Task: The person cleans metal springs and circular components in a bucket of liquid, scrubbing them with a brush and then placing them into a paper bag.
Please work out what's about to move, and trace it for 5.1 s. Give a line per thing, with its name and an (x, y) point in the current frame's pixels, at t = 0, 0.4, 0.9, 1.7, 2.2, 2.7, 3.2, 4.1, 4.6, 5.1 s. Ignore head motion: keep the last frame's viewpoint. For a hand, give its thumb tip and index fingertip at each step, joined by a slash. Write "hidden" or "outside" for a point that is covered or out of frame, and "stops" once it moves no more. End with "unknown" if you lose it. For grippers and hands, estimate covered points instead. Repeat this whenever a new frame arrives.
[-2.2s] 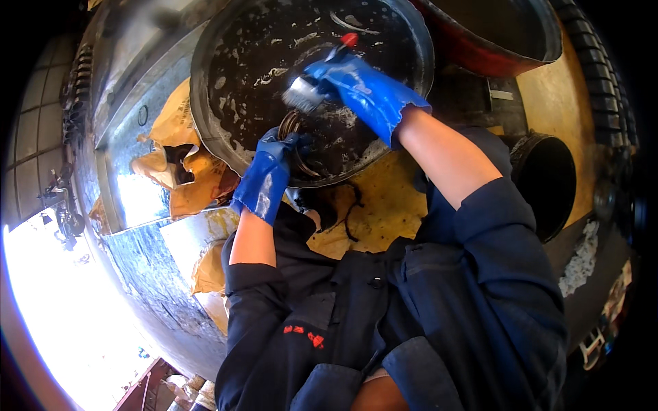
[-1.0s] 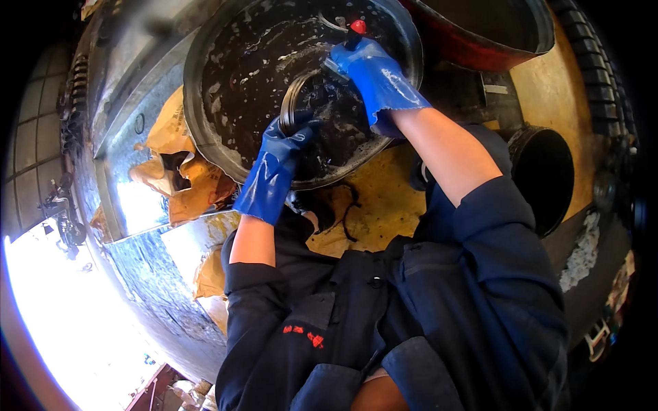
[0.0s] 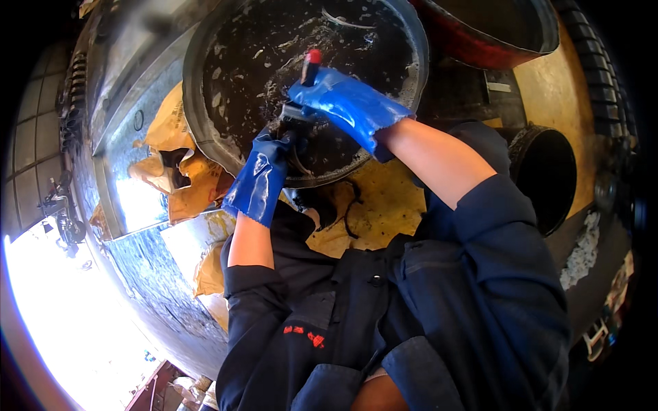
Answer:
black brush with red tip: (303, 90) (327, 60) (327, 86) (324, 118) (294, 101) (286, 94) (338, 85) (316, 82) (308, 91) (344, 53)
bunch of metal rings: (295, 142) (307, 130) (310, 119) (306, 139) (296, 144) (286, 147) (305, 134) (307, 132) (298, 138) (311, 110)
left hand: (293, 129)/(294, 118) (321, 138)/(317, 129) (292, 113)/(294, 92) (286, 122)/(294, 117) (301, 133)/(301, 118) (293, 145)/(291, 124) (308, 129)/(314, 123) (305, 137)/(301, 117) (295, 135)/(295, 118) (319, 125)/(319, 112)
right hand: (294, 91)/(303, 96) (317, 62)/(319, 70) (318, 92)/(320, 98) (312, 126)/(323, 128) (281, 114)/(289, 110) (277, 101)/(287, 103) (331, 88)/(338, 90) (304, 84)/(309, 85) (301, 95)/(307, 94) (332, 56)/(337, 57)

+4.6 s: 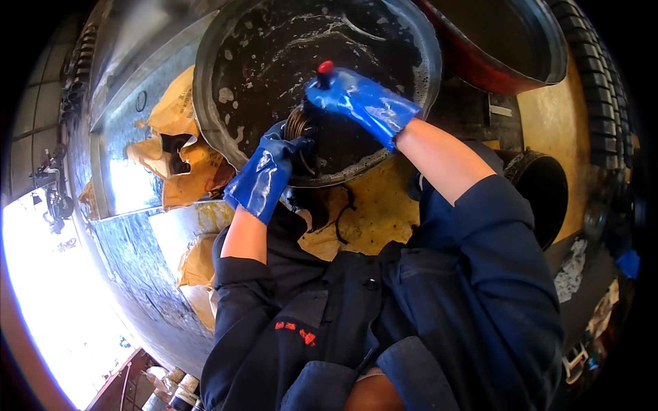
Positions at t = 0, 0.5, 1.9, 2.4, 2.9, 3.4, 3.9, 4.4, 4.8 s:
black brush with red tip: (320, 92) (360, 61) (339, 71) (316, 81) (302, 90) (293, 105) (344, 66) (312, 86) (320, 74)
bunch of metal rings: (303, 138) (320, 112) (311, 128) (303, 137) (298, 140) (297, 144) (318, 124) (304, 134) (301, 139)
left hand: (301, 134)/(303, 118) (326, 127)/(327, 114) (313, 124)/(317, 116) (302, 124)/(302, 115) (297, 131)/(296, 118) (296, 133)/(298, 118) (323, 122)/(322, 111) (312, 126)/(313, 116) (301, 133)/(302, 120)
right hand: (313, 95)/(318, 96) (349, 61)/(353, 63) (328, 71)/(332, 75) (305, 84)/(313, 86) (294, 99)/(298, 98) (288, 111)/(292, 106) (337, 67)/(342, 67) (303, 89)/(306, 90) (305, 79)/(312, 79)

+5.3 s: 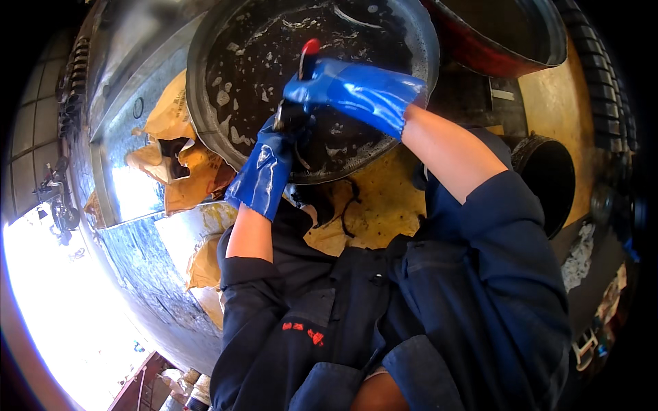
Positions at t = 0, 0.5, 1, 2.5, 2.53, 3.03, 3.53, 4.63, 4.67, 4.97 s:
black brush with red tip: (300, 84) (339, 55) (299, 81) (342, 51) (339, 51) (318, 72) (334, 74) (317, 70) (321, 68) (296, 87)
bunch of metal rings: (296, 136) (311, 117) (291, 137) (298, 126) (297, 132) (297, 130) (300, 130) (297, 127) (296, 127) (291, 135)
left hand: (299, 124)/(297, 113) (315, 115)/(316, 107) (290, 122)/(291, 114) (295, 116)/(301, 112) (292, 118)/(297, 113) (292, 126)/(291, 112) (298, 123)/(300, 113) (293, 125)/(292, 114) stops
right hand: (294, 90)/(299, 86) (330, 57)/(340, 59) (286, 87)/(294, 87) (334, 52)/(341, 55) (328, 55)/(335, 58) (306, 73)/(313, 75) (322, 75)/(328, 76) (306, 72)/(313, 75) (308, 68)/(316, 72) (289, 85)/(299, 89)

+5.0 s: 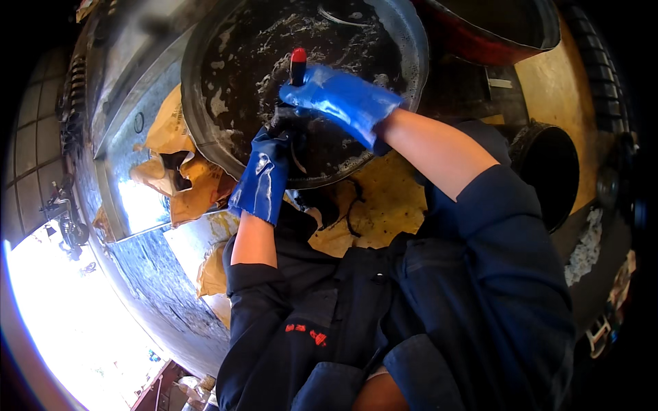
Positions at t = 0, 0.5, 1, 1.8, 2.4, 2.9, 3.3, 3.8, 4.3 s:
black brush with red tip: (293, 90) (334, 48) (300, 68) (310, 57) (325, 60) (295, 100) (309, 102) (329, 48) (335, 97)
bunch of metal rings: (292, 138) (308, 116) (291, 138) (284, 113) (263, 104) (273, 104) (268, 104) (308, 119) (311, 116)
left hand: (293, 129)/(291, 118) (314, 116)/(312, 105) (288, 127)/(291, 121) (274, 113)/(274, 105) (228, 105)/(231, 95) (247, 91)/(261, 81) (250, 90)/(262, 80) (311, 124)/(309, 112) (302, 115)/(285, 98)
right hand: (285, 88)/(297, 92) (325, 44)/(331, 52) (294, 70)/(296, 77) (301, 61)/(300, 67) (311, 68)/(320, 66) (292, 96)/(289, 89) (315, 104)/(302, 103) (320, 50)/(327, 59) (329, 93)/(326, 101)

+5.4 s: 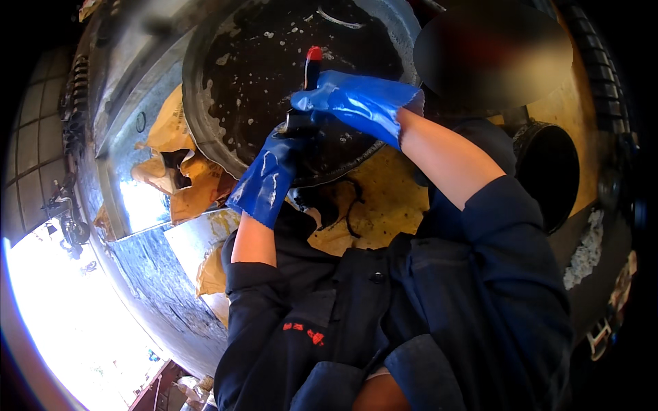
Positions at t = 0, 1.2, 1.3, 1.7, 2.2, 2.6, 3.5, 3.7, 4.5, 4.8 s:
black brush with red tip: (307, 92) (318, 149) (321, 156) (339, 90) (309, 50) (340, 52) (364, 110) (359, 108) (358, 100) (363, 102)
bunch of metal rings: (301, 142) (294, 125) (292, 129) (290, 122) (294, 102) (263, 98) (249, 109) (253, 86) (250, 125) (254, 125)
left hand: (310, 136)/(311, 121) (259, 102)/(296, 104) (271, 105)/(296, 106) (292, 132)/(281, 122) (265, 104)/(261, 89) (243, 104)/(238, 94) (255, 90)/(265, 85) (265, 77)/(272, 75) (257, 122)/(269, 111) (258, 116)/(276, 106)
right hand: (303, 98)/(315, 102) (310, 154)/(303, 146) (322, 159)/(319, 155) (333, 98)/(339, 93) (318, 55)/(301, 49) (328, 60)/(326, 63) (351, 117)/(345, 110) (349, 114)/(349, 110) stops

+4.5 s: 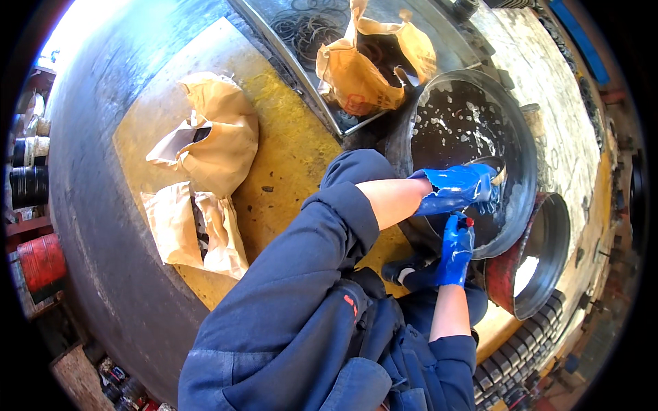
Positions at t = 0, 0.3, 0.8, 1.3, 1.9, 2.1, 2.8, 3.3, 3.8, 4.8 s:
black brush with red tip: (465, 221) (463, 224) (460, 222) (460, 217) (472, 224) (473, 229) (479, 233) (466, 227) (450, 209) hidden
bunch of metal rings: (488, 180) (491, 186) (515, 179) (438, 37) (251, 105) (203, 128) (208, 132) hidden hidden hidden
left hand: (499, 194)/(498, 195) (507, 199)/(506, 205) (514, 192)/(511, 198) (457, 60)/(462, 61) (264, 129)/(265, 127) (225, 140)/(224, 138) (226, 144)/(224, 141) (227, 141)/(223, 139) (384, 94)/(383, 80) (482, 189)/(487, 188)
right hand: (457, 217)/(456, 216) (455, 218)/(454, 216) (458, 219)/(460, 217) (457, 213)/(456, 214) (463, 221)/(464, 220) (461, 225)/(461, 223) (466, 229)/(467, 224) (459, 227)/(458, 232) (446, 217)/(446, 215) (435, 225)/(432, 222)

